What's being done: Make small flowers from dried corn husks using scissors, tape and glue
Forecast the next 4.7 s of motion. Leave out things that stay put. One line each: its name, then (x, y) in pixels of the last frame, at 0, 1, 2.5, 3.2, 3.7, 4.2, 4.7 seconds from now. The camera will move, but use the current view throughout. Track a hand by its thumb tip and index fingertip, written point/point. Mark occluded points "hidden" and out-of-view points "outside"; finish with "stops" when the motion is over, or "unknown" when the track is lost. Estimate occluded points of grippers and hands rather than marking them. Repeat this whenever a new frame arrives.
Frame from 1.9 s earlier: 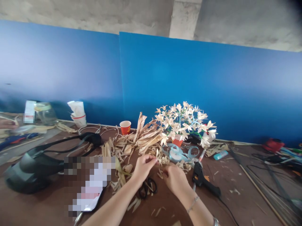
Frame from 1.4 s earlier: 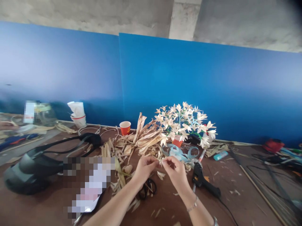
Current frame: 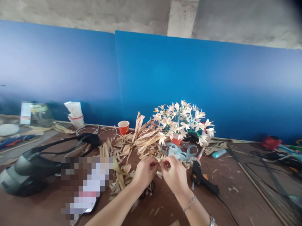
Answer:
black hot glue gun: (200, 176) (196, 168) (168, 172) (168, 172) (170, 172) (195, 173) (199, 177)
small corn husk flower: (159, 163) (159, 157) (158, 155) (158, 155) (158, 159) (157, 154) (157, 154)
left hand: (157, 164)/(159, 166) (157, 158)/(159, 161) (157, 158)/(157, 161) (157, 158)/(157, 161) (156, 162)/(158, 163) (154, 156)/(154, 158) (153, 157)/(154, 157)
right hand: (164, 163)/(164, 165) (194, 170)/(195, 169) (168, 172)/(168, 173) (169, 172)/(169, 174) (173, 171)/(172, 172) (199, 181)/(197, 173) (170, 171)/(168, 173)

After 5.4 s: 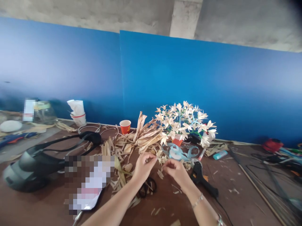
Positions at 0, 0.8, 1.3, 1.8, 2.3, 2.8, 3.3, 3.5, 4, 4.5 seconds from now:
small corn husk flower: (159, 155) (162, 160) (162, 159) (163, 159) (163, 157) (163, 158) (163, 158) (163, 159) stops
left hand: (156, 158)/(156, 159) (159, 162)/(160, 164) (161, 162)/(161, 165) (161, 162)/(161, 164) (159, 161)/(159, 162) (160, 162)/(159, 162) (162, 163)/(161, 163) (163, 163)/(162, 164) (163, 163)/(161, 164) (160, 163)/(161, 164)
right hand: (163, 167)/(164, 168) (167, 160)/(166, 163) (167, 160)/(166, 163) (167, 161)/(166, 161) (168, 161)/(168, 159) (166, 162)/(166, 163) (165, 162)/(165, 166) (166, 162)/(165, 166) (166, 162)/(165, 165) (167, 164)/(166, 164)

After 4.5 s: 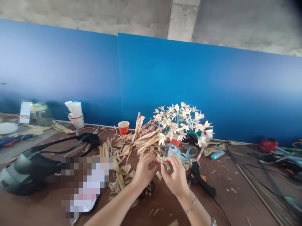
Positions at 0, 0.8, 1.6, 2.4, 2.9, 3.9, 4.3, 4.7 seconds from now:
black hot glue gun: (198, 178) (198, 178) (191, 169) (169, 173) (169, 173) (169, 173) (170, 176) (177, 179)
small corn husk flower: (161, 161) (161, 162) (158, 155) (158, 153) (158, 154) (159, 154) (159, 155) (160, 158)
right hand: (165, 165)/(164, 165) (167, 164)/(168, 161) (192, 173)/(190, 170) (171, 175)/(169, 175) (170, 175)/(169, 174) (171, 174)/(169, 174) (171, 177)/(169, 175) (180, 178)/(180, 181)

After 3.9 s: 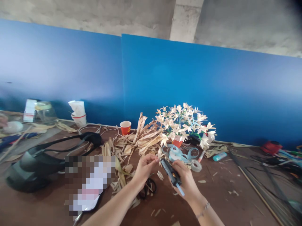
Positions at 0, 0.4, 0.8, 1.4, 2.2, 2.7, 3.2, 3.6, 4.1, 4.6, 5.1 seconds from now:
black hot glue gun: (171, 174) (172, 177) (179, 180) (198, 171) (204, 176) stops
small corn husk flower: (160, 154) (161, 155) (162, 159) (159, 154) (159, 157) (163, 161) (164, 160) (166, 162) (163, 161) stops
corn husk petal: hidden hidden hidden hidden hidden (162, 154) (162, 154) (157, 152) (152, 149) (155, 152) (159, 153)
left hand: (160, 159)/(159, 162) (159, 160)/(159, 162) (158, 160)/(158, 162) (157, 157)/(157, 157) (158, 158)/(158, 160) (159, 160)/(159, 162) (160, 161)/(160, 164) (160, 164)/(163, 168) (152, 154)/(152, 156) (157, 157)/(156, 161) (159, 159)/(158, 162)
right hand: (173, 175)/(171, 175) (173, 178)/(170, 176) (182, 179)/(182, 182) (200, 177)/(199, 173) (162, 172)/(162, 166) (161, 171)/(160, 169) (160, 165)/(161, 171) (162, 170)/(164, 173) (168, 166)/(166, 166) (163, 164)/(161, 166) (163, 168)/(161, 163)

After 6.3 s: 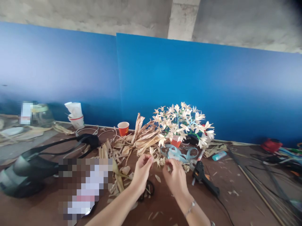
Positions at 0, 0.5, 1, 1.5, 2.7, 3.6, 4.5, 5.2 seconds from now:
corn husk petal: (151, 151) (157, 156) hidden hidden hidden hidden hidden hidden
left hand: (154, 157)/(153, 162) (159, 160)/(157, 165) (162, 164)/(160, 168) (162, 164)/(161, 168) (160, 167)/(161, 168) stops
right hand: (166, 166)/(164, 165) (165, 163)/(164, 164) (165, 162)/(164, 164) (165, 162)/(165, 163) (171, 159)/(166, 164) (166, 162)/(165, 168) (164, 167)/(163, 172) (163, 167)/(162, 171)

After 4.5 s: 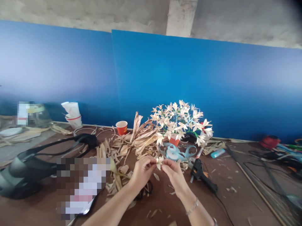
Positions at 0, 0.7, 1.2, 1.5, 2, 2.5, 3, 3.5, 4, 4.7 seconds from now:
right hand: (162, 166)/(162, 170) (161, 165)/(160, 169) (164, 159)/(162, 167) (162, 161)/(161, 168) (162, 164)/(162, 169) (161, 162)/(160, 165) (161, 163)/(162, 169) (162, 162)/(163, 169) (162, 161)/(161, 166) (187, 165)/(185, 159)

